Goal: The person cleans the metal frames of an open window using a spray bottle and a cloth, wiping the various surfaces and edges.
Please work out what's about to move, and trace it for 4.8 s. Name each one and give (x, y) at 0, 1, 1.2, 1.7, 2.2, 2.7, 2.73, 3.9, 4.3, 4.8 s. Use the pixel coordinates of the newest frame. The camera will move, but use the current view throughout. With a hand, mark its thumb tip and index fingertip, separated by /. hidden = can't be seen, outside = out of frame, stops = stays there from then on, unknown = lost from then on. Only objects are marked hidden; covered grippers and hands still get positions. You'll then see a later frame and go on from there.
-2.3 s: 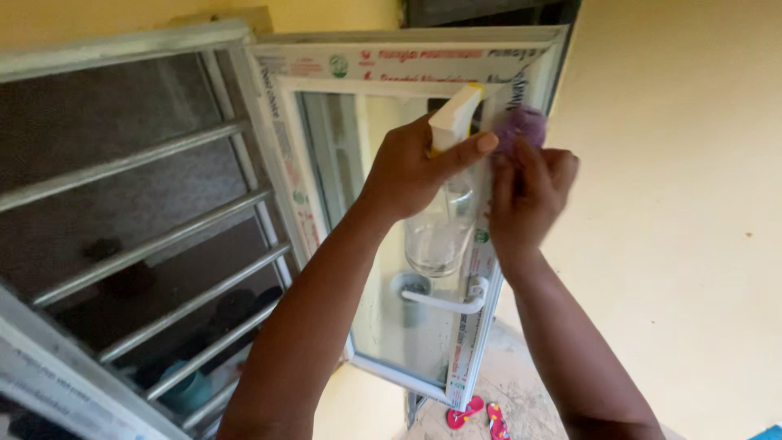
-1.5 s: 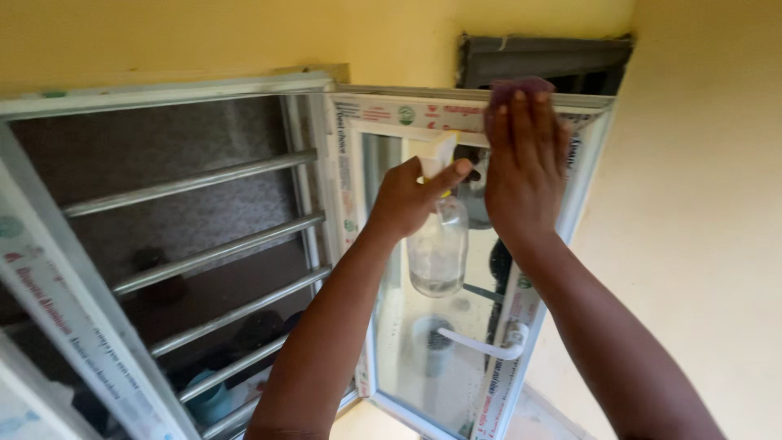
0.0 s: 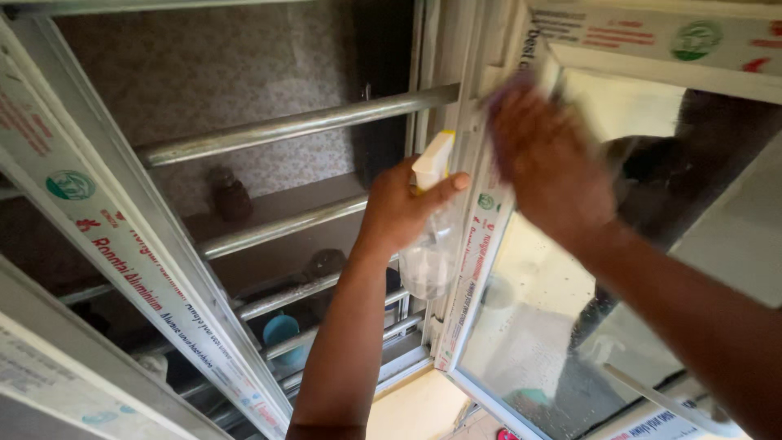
clear spray bottle with white and yellow nozzle: (429, 232) (452, 260) (450, 271) (450, 292) (463, 304) (464, 308) (464, 309) (448, 310) (431, 359) (455, 432)
purple cloth: (511, 104) (530, 51) (512, 94) (525, 155) (516, 188) (554, 134) (551, 139) (505, 123) (467, 286) (460, 388)
left hand: (462, 184)/(445, 181) (495, 229)/(473, 213) (491, 245)/(466, 231) (492, 277)/(471, 257) (501, 299)/(482, 278) (499, 291)/(486, 270) (499, 292)/(483, 269) (479, 292)/(464, 278) (457, 338)/(440, 314) (473, 423)/(450, 401)
right hand: (517, 154)/(507, 109) (525, 106)/(532, 48) (506, 154)/(509, 96) (526, 200)/(519, 160) (535, 235)/(516, 193) (528, 188)/(558, 133) (524, 191)/(555, 136) (511, 138)/(533, 92) (472, 320)/(459, 288) (471, 388)/(461, 374)

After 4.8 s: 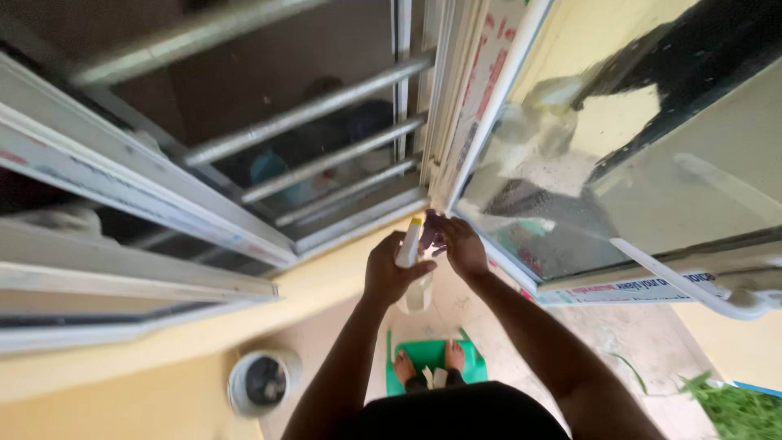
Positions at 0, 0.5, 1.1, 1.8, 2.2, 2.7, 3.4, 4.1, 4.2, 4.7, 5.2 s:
clear spray bottle with white and yellow nozzle: (414, 271) (435, 264) (410, 286) (390, 323) (399, 300) (381, 305) (371, 319) (373, 318) (373, 318) (372, 321) (361, 326)
purple cloth: (433, 231) (465, 269) (426, 195) (406, 250) (427, 298) (429, 286) (372, 229) (373, 233) (372, 233) (369, 246) (366, 260)
left hand: (433, 266)/(414, 244) (456, 256)/(434, 243) (431, 279)/(410, 268) (410, 316)/(387, 303) (415, 294)/(392, 283) (401, 300)/(378, 292) (390, 317)/(368, 306) (394, 316)/(371, 306) (394, 317)/(371, 306) (391, 318)/(369, 309) (380, 320)/(358, 313)
right hand: (444, 232)/(436, 218) (477, 258)/(467, 252) (442, 218)/(432, 198) (421, 249)/(413, 244) (427, 284)/(422, 282) (433, 271)/(433, 276) (372, 228)/(373, 228) (372, 230)/(372, 231) (368, 230)/(371, 229) (363, 239)/(365, 239) (348, 243)/(351, 241)

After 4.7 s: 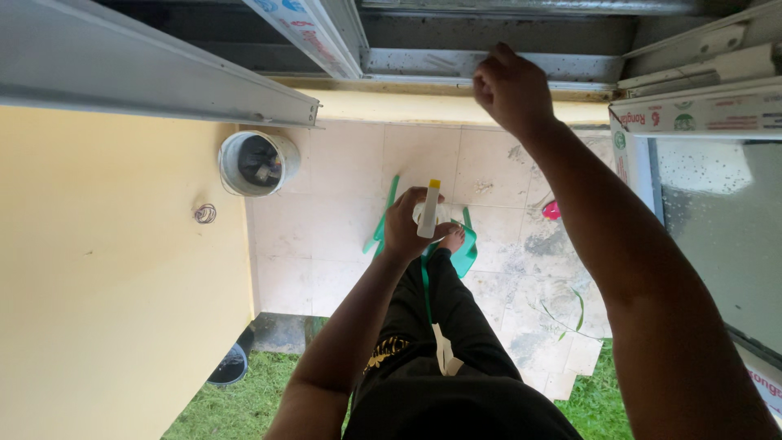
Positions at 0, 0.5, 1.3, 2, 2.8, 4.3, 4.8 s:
clear spray bottle with white and yellow nozzle: (429, 214) (411, 211) (415, 207) (396, 210) (447, 222) (373, 202) (481, 186)
purple cloth: (479, 96) (461, 114) (480, 109) (433, 167) (596, 56) (390, 89) (519, 195)
left hand: (458, 227)/(434, 195) (441, 220)/(416, 190) (448, 213)/(419, 184) (424, 215)/(401, 187) (473, 242)/(454, 206) (404, 211)/(375, 176) (512, 206)/(489, 164)
right hand: (478, 78)/(483, 82) (450, 68)/(458, 68) (495, 68)/(515, 70) (426, 136)/(441, 113) (595, 55)/(587, 66) (405, 109)/(398, 107) (533, 192)/(534, 186)

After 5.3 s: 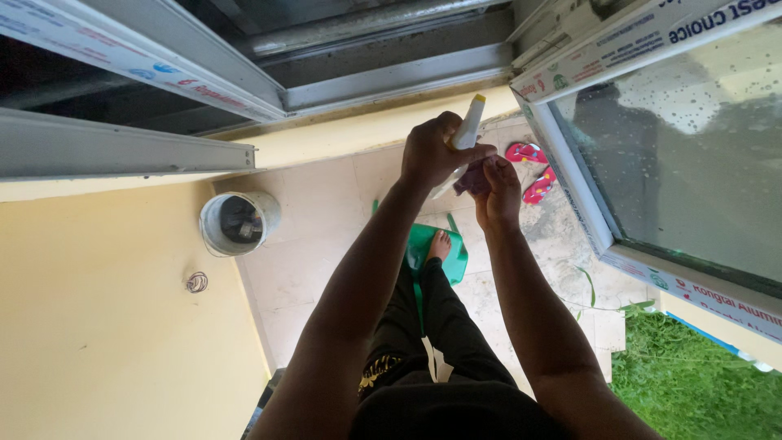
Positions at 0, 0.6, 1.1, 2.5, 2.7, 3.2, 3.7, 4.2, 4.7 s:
clear spray bottle with white and yellow nozzle: (458, 144) (429, 168) (396, 195) (344, 213) (351, 211) (368, 209) (346, 222) (415, 219) (447, 206)
purple cloth: (473, 178) (469, 111) (469, 32) (308, 74) (316, 76) (448, 49) (301, 80) (434, 144) (468, 144)
left hand: (491, 155)/(462, 131) (460, 177)/(434, 149) (425, 207)/(397, 176) (373, 221)/(347, 196) (382, 222)/(355, 197) (400, 223)/(373, 192) (376, 225)/(349, 199) (446, 233)/(419, 201) (476, 218)/(447, 196)
right hand: (490, 160)/(481, 154) (480, 126)/(480, 104) (479, 32)/(486, 33) (305, 83)/(305, 81) (335, 81)/(314, 81) (462, 53)/(469, 56) (312, 80)/(305, 69) (466, 144)/(445, 136) (483, 156)/(485, 143)

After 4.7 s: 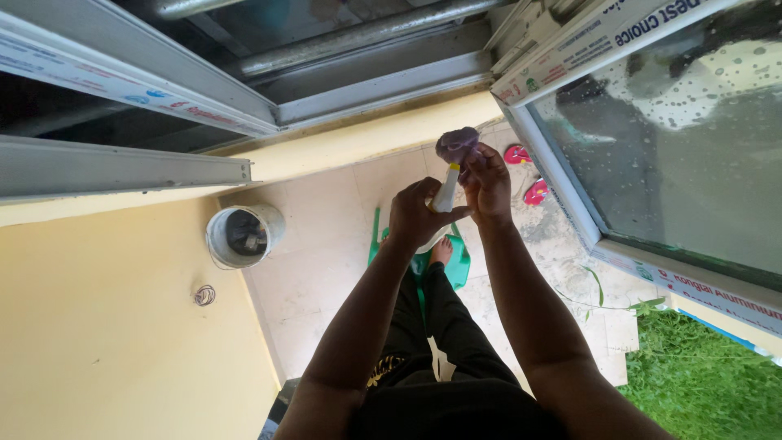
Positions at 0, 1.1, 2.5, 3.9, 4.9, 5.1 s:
clear spray bottle with white and yellow nozzle: (440, 205) (372, 225) (353, 223) (362, 222) stops
purple cloth: (457, 145) (335, 101) (377, 97) (455, 78) (437, 107) (463, 92)
left hand: (468, 215)/(440, 196) (399, 221)/(370, 204) (380, 222)/(353, 205) (388, 220)/(362, 206) (384, 221)/(361, 204) (390, 224)/(365, 208)
right hand: (472, 156)/(473, 144) (332, 112)/(320, 108) (366, 109)/(356, 110) (443, 94)/(432, 82) (444, 113)/(442, 106) (440, 105)/(440, 103)

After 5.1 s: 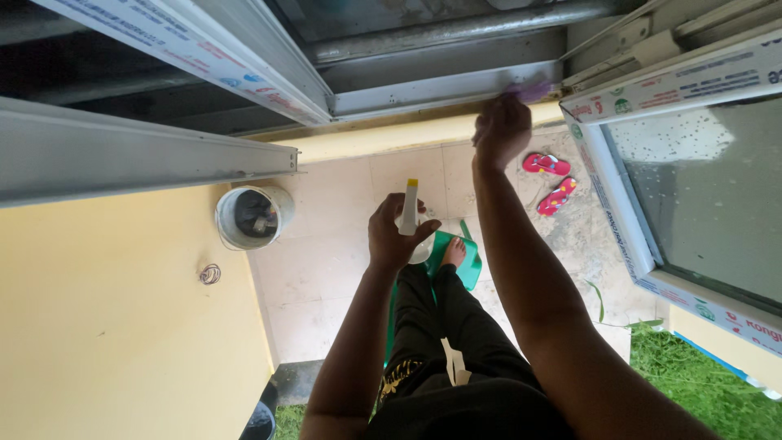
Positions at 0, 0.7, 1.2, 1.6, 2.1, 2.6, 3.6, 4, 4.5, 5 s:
clear spray bottle with white and yellow nozzle: (413, 220) (402, 221) (391, 226) (379, 231) (374, 233) (376, 232) (389, 222) (380, 235) (376, 230) (379, 227)
purple cloth: (525, 94) (515, 88) (467, 93) (346, 110) (341, 120) (329, 139) (521, 82) (372, 104) (376, 100) (411, 86)
left hand: (440, 223)/(414, 203) (429, 223)/(403, 204) (419, 229)/(393, 209) (407, 232)/(379, 213) (400, 232)/(373, 215) (401, 232)/(377, 213) (414, 224)/(390, 205) (407, 234)/(380, 217) (401, 231)/(377, 214) (404, 229)/(379, 211)
right hand: (499, 105)/(499, 102) (498, 106)/(501, 96) (462, 113)/(459, 102) (357, 128)/(343, 123) (345, 140)/(331, 132) (328, 157)/(326, 155) (484, 99)/(471, 84) (349, 119)/(335, 112) (352, 117)/(340, 109) (390, 100)/(385, 102)

